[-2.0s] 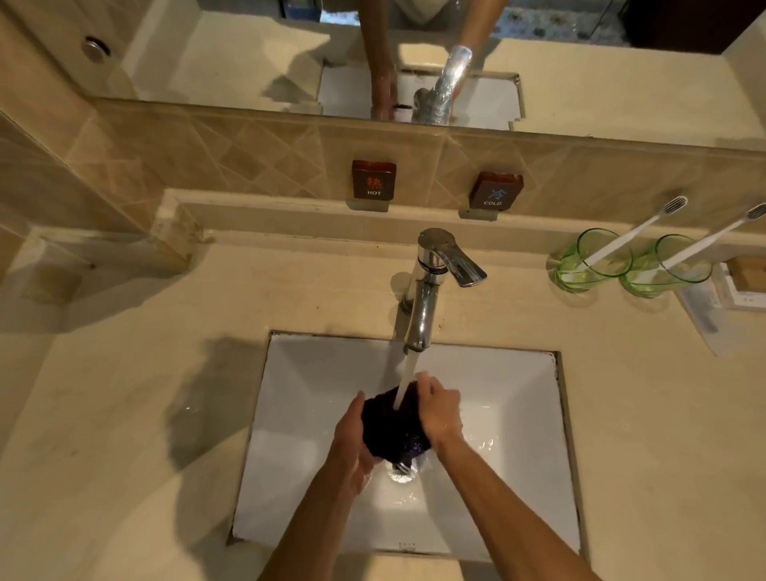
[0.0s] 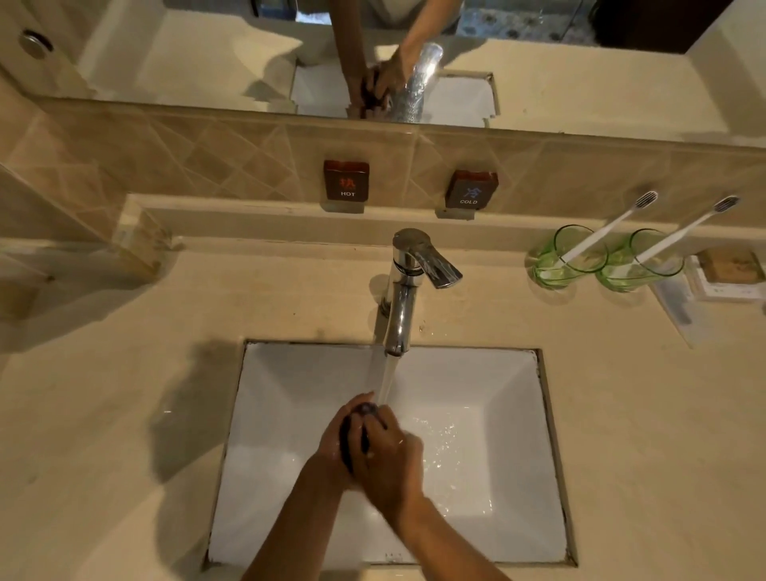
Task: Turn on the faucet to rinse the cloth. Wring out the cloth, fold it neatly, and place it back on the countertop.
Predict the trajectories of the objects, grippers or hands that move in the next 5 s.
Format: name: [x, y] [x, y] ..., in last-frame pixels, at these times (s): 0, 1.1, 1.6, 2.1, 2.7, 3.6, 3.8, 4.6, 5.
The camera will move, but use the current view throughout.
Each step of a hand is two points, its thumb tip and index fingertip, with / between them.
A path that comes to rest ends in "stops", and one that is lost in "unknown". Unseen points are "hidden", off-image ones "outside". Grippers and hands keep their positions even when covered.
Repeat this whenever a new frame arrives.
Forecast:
purple cloth: [356, 434] [371, 444] [351, 429] [372, 449] [397, 435] [389, 434] [382, 433] [387, 491] [393, 451]
right hand: [356, 412]/[356, 434] [382, 391]/[387, 411] [338, 420]/[342, 438] [419, 408]/[419, 419] [455, 258]/[434, 290] [386, 496]/[376, 397] [363, 463]/[370, 414] [433, 518]/[402, 463] [415, 427]/[378, 426]

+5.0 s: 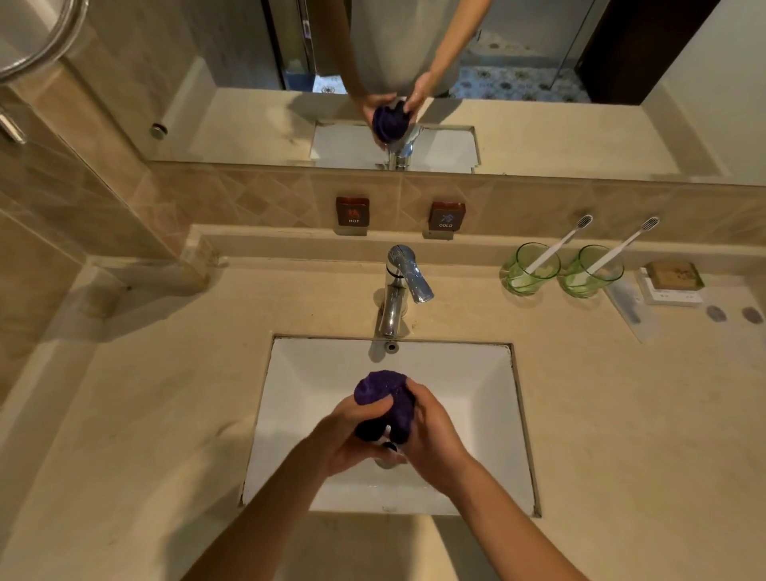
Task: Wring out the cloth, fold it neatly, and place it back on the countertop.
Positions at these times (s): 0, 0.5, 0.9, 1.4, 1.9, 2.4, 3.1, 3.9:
purple cloth: [384, 404] [377, 409] [375, 415] [384, 421] [396, 429] [379, 432] [389, 432] [362, 429]
left hand: [405, 408]/[411, 401] [398, 432]/[404, 406] [385, 443]/[398, 426] [385, 438]/[382, 420] [394, 450]/[390, 440] [385, 478]/[386, 452] [393, 445]/[380, 436] [351, 373]/[367, 397]
right hand: [400, 384]/[374, 389] [424, 433]/[387, 369] [383, 407]/[358, 367] [391, 415]/[386, 394] [414, 454]/[407, 437] [380, 395]/[387, 416] [399, 445]/[399, 433] [384, 407]/[381, 393]

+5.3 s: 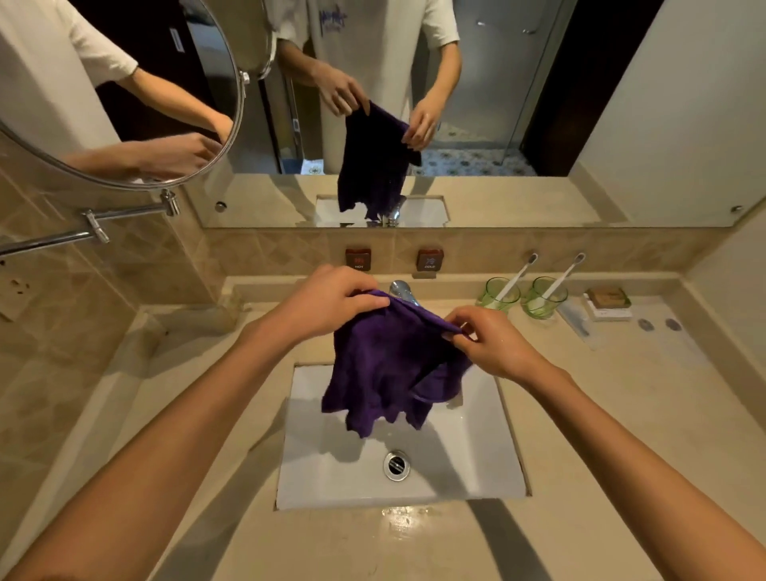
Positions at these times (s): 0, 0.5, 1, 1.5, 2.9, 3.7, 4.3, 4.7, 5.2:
purple cloth: [390, 361] [452, 370] [623, 397] outside [620, 437] [605, 453] [591, 456] [582, 461] [603, 451]
left hand: [385, 296]/[368, 313] [364, 316]/[354, 310] [462, 333]/[465, 338] [604, 413]/[567, 411] [521, 430]/[541, 419] [515, 498]/[534, 487] [520, 472]/[509, 490] [518, 493]/[516, 497] [522, 469]/[520, 477]
right hand: [452, 335]/[443, 335] [538, 343]/[554, 342] [727, 349]/[740, 353] outside [704, 450]/[691, 439] [702, 508]/[699, 517] [570, 396]/[571, 407] [503, 417]/[504, 405] [520, 403]/[518, 399]

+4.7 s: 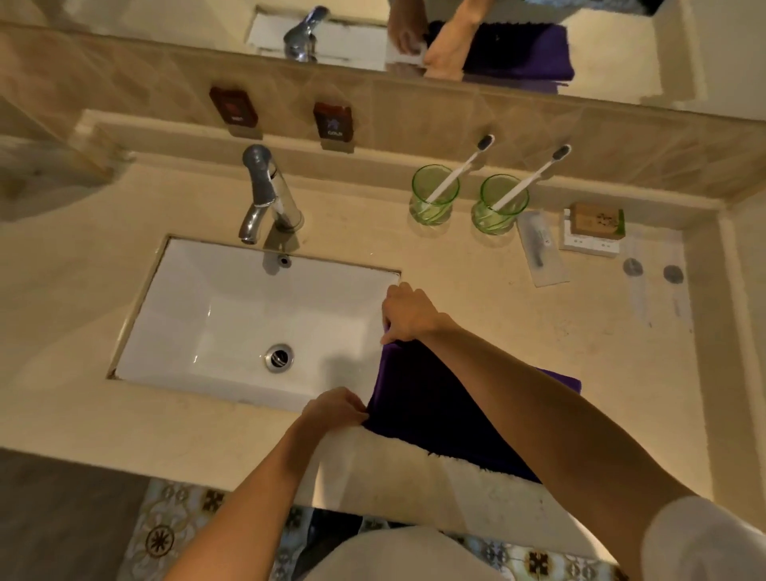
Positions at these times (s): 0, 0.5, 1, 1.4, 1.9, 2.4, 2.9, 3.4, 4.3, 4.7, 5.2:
purple cloth: [448, 407] [465, 407] [526, 416] [531, 420] [525, 419] [535, 426] [526, 421] [530, 425] [519, 403] [470, 309] [450, 264]
left hand: [365, 419]/[366, 422] [366, 402]/[362, 408] [499, 449]/[493, 447] [561, 475]/[554, 475] [562, 477]/[563, 472] [488, 419]/[516, 426] [483, 398]/[475, 406] [487, 405]/[491, 408] [473, 388]/[479, 352] [429, 295]/[435, 268] [418, 254]/[426, 235]
right hand: [380, 342]/[391, 328] [402, 331]/[399, 327] [539, 357]/[526, 353] [578, 385]/[575, 379] [592, 387]/[568, 377] [584, 387]/[592, 400] [547, 416]/[571, 425] [555, 425]/[560, 429] [562, 414]/[550, 373] [509, 307]/[501, 280] [492, 271]/[481, 259]

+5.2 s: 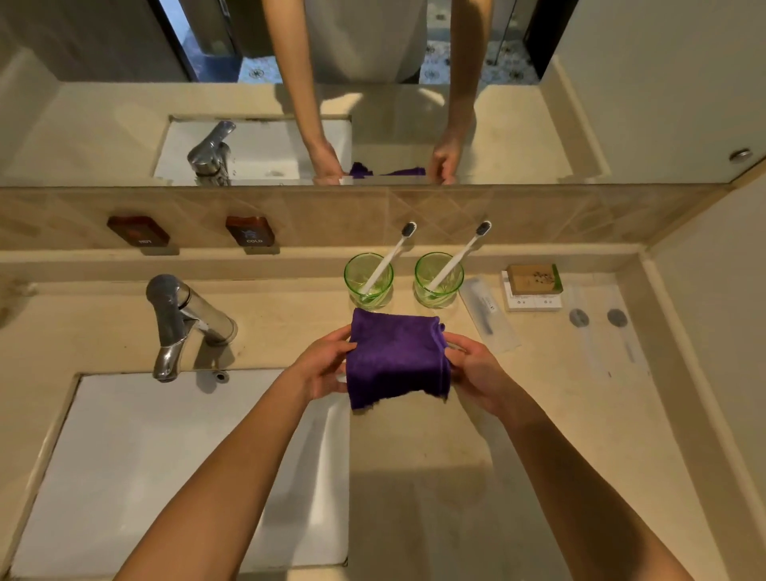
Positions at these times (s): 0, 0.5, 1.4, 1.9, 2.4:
left hand: [363, 349]/[369, 325] [361, 380]/[352, 390] [385, 366]/[378, 342] [386, 369]/[376, 337] [383, 361]/[374, 338]
right hand: [442, 354]/[429, 342] [422, 387]/[438, 400] [423, 366]/[425, 343] [413, 365]/[417, 335] [409, 358]/[415, 332]

